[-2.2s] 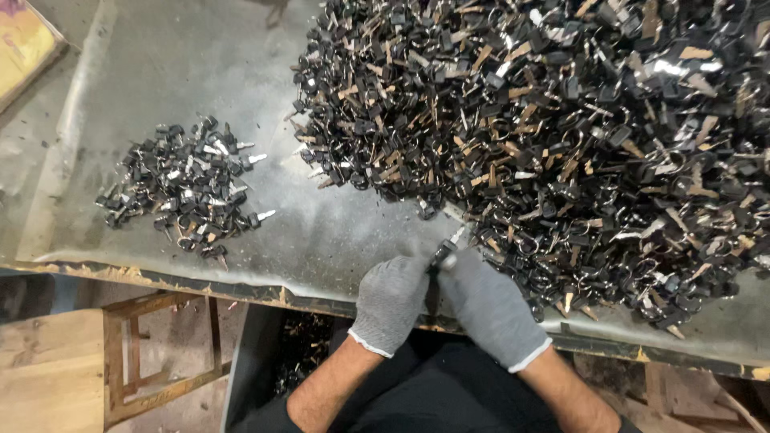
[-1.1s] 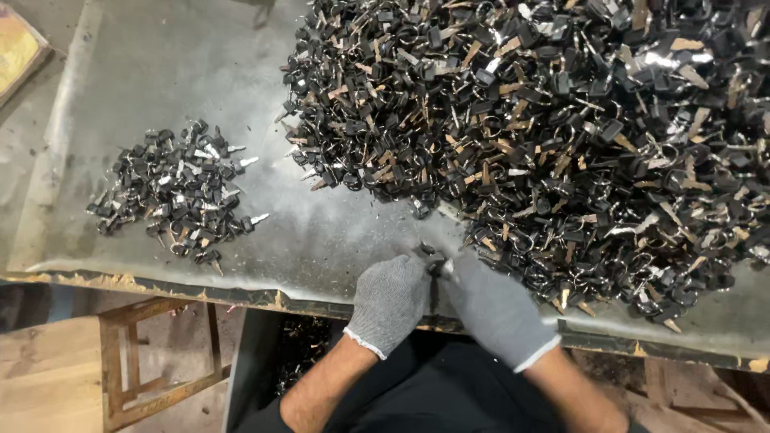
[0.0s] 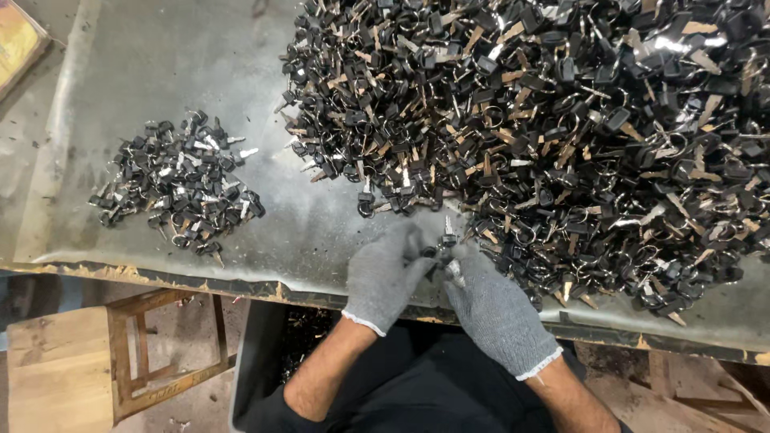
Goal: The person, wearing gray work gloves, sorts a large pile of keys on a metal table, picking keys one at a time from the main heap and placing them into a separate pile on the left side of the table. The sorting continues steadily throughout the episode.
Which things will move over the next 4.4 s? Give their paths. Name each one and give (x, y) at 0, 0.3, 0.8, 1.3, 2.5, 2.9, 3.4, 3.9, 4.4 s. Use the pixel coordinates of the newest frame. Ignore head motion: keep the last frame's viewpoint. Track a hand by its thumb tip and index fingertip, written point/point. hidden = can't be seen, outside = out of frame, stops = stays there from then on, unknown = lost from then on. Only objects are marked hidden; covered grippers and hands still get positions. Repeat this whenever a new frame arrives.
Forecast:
black-headed keys on a ring: (445, 242) (442, 242) (431, 243) (446, 250) (437, 233) (437, 246) (436, 238) (431, 234) (440, 250)
left hand: (429, 265)/(418, 246) (425, 265)/(423, 257) (425, 266)/(424, 259) (434, 256)/(436, 246) (425, 256)/(429, 246) (425, 256)/(427, 246) (424, 261)/(426, 255) (421, 261)/(435, 243) (427, 264)/(419, 259)
right hand: (452, 283)/(459, 257) (449, 269)/(461, 260) (446, 275)/(463, 265) (456, 282)/(470, 250) (463, 270)/(464, 251) (450, 260)/(466, 255) (445, 275)/(460, 262) (446, 266)/(457, 245) (456, 282)/(463, 250)

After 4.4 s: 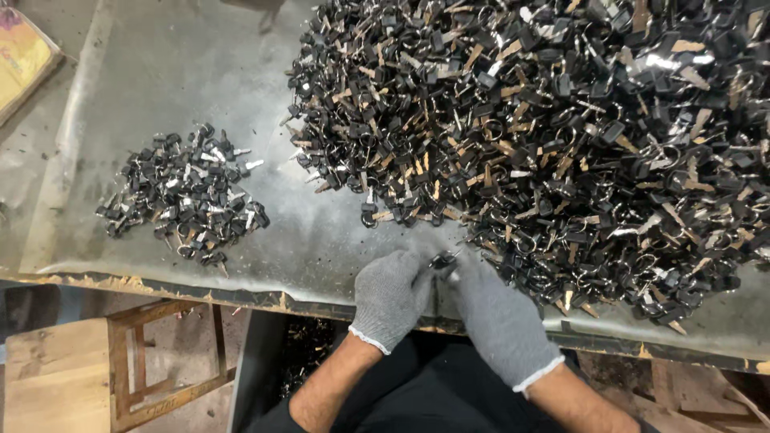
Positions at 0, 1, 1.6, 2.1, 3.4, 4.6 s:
black-headed keys on a ring: (442, 260) (265, 216) stops
black-headed keys on a ring: (368, 213) (374, 209) (388, 224) (440, 257) (440, 255) (436, 249)
left hand: (429, 274)/(421, 270) (375, 222)/(372, 212) (384, 237)/(382, 217) (427, 270)/(433, 258) (425, 271)/(430, 263) (425, 277)/(428, 267)
right hand: (457, 293)/(464, 260) (453, 289)/(455, 269) (447, 289)/(458, 246) (471, 290)/(477, 272) (459, 287)/(470, 273) (450, 283)/(453, 242)

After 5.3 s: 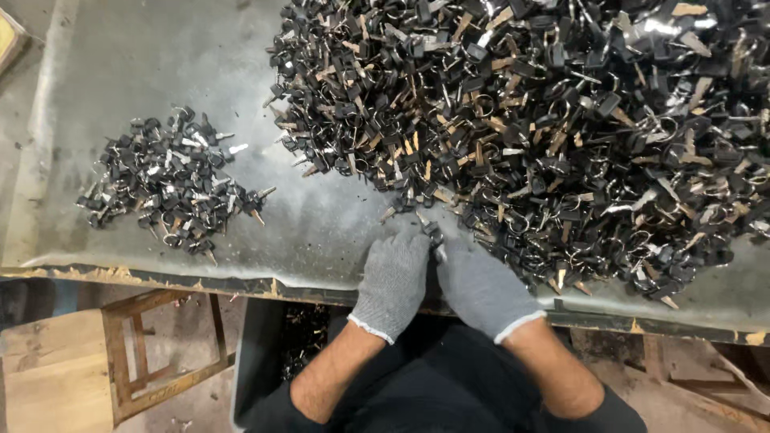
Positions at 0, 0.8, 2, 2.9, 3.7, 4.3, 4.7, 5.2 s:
black-headed keys on a ring: (431, 232) (435, 251) (436, 242) (422, 235) (424, 235) (432, 243) (258, 223) hidden
black-headed keys on a ring: (399, 207) (399, 207) (399, 207) (399, 207) (399, 207) (399, 207) (399, 207) (429, 244)
left hand: (422, 260)/(423, 251) (423, 261)/(414, 260) (426, 251)/(424, 223) (417, 256)/(419, 243) (411, 260)/(405, 237) (420, 268)/(410, 272) (385, 221)/(374, 207) (419, 260)/(424, 239)
right hand: (444, 261)/(451, 211) (457, 283)/(466, 268) (452, 268)/(461, 242) (432, 263)/(447, 244) (442, 260)/(457, 245) (437, 263)/(455, 213) (437, 269)/(443, 236) (456, 268)/(464, 240)

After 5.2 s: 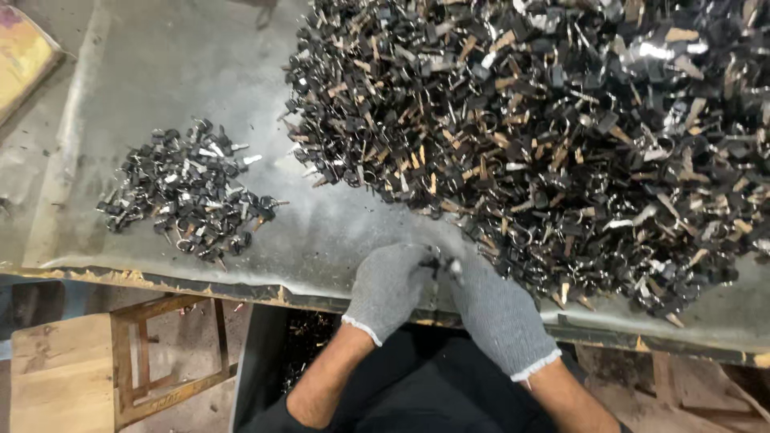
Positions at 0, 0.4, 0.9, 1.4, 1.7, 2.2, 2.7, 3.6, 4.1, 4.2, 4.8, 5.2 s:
left hand: (424, 272)/(429, 251) (424, 270)/(422, 265) (428, 271)/(423, 260) (425, 274)/(427, 259) (427, 276)/(429, 266) (425, 277)/(427, 271) (423, 275)/(421, 248) (426, 280)/(421, 276) (424, 281)/(420, 280) (426, 278)/(421, 277) (418, 277)/(414, 274) (416, 276)/(413, 276)
right hand: (460, 282)/(468, 254) (443, 283)/(455, 272) (472, 289)/(466, 267) (442, 274)/(444, 225) (453, 284)/(456, 228) (451, 279)/(459, 222) (449, 282)/(464, 269) (454, 280)/(465, 277) (437, 287)/(444, 280) (449, 280)/(464, 249) (460, 279)/(460, 262) (450, 280)/(451, 272)

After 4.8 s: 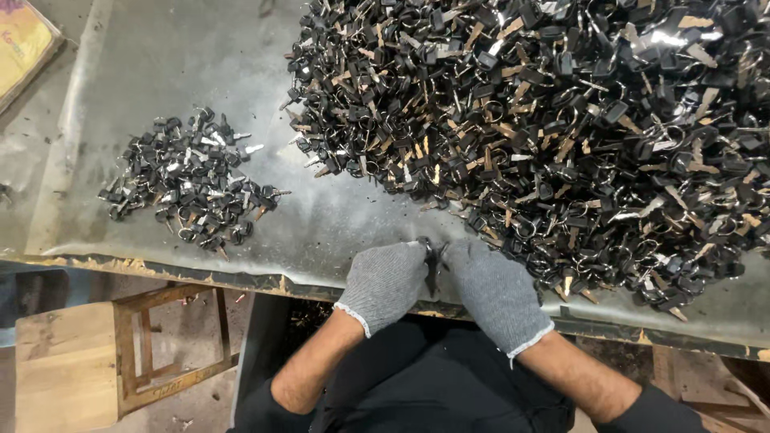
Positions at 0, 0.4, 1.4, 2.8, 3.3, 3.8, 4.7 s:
left hand: (420, 269)/(415, 266) (417, 268)/(414, 268) (420, 272)/(413, 272) (423, 276)/(413, 273) (427, 275)/(420, 277) (428, 273)/(418, 275) (429, 262)/(421, 245)
right hand: (462, 271)/(462, 255) (452, 273)/(453, 264) (450, 288)/(456, 275) (445, 285)/(448, 229) (457, 272)/(466, 255) (451, 281)/(453, 226) (461, 280)/(467, 243)

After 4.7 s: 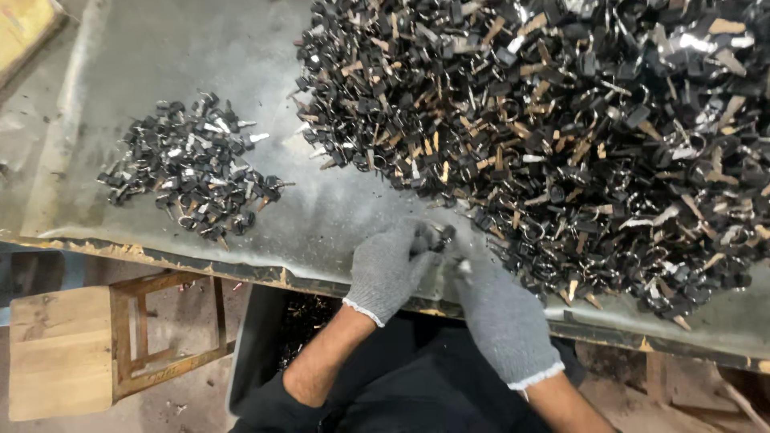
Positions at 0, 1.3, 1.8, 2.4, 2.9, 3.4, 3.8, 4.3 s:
black-headed keys on a ring: (438, 237) (434, 228) (446, 252) (443, 251) (280, 184) stops
black-headed keys on a ring: hidden hidden hidden hidden (450, 208) (438, 232) stops
left hand: (433, 260)/(425, 242) (423, 260)/(435, 232) (430, 266)/(421, 260) (428, 264)/(420, 269) (452, 223)/(449, 210) (424, 257)/(428, 239) (418, 251)/(422, 240) (425, 248)/(424, 243)
right hand: (464, 279)/(471, 242) (447, 272)/(459, 263) (456, 283)/(476, 242) (454, 273)/(470, 261) (456, 274)/(470, 242) (442, 267)/(454, 238) (450, 263)/(456, 255) (463, 260)/(461, 241)

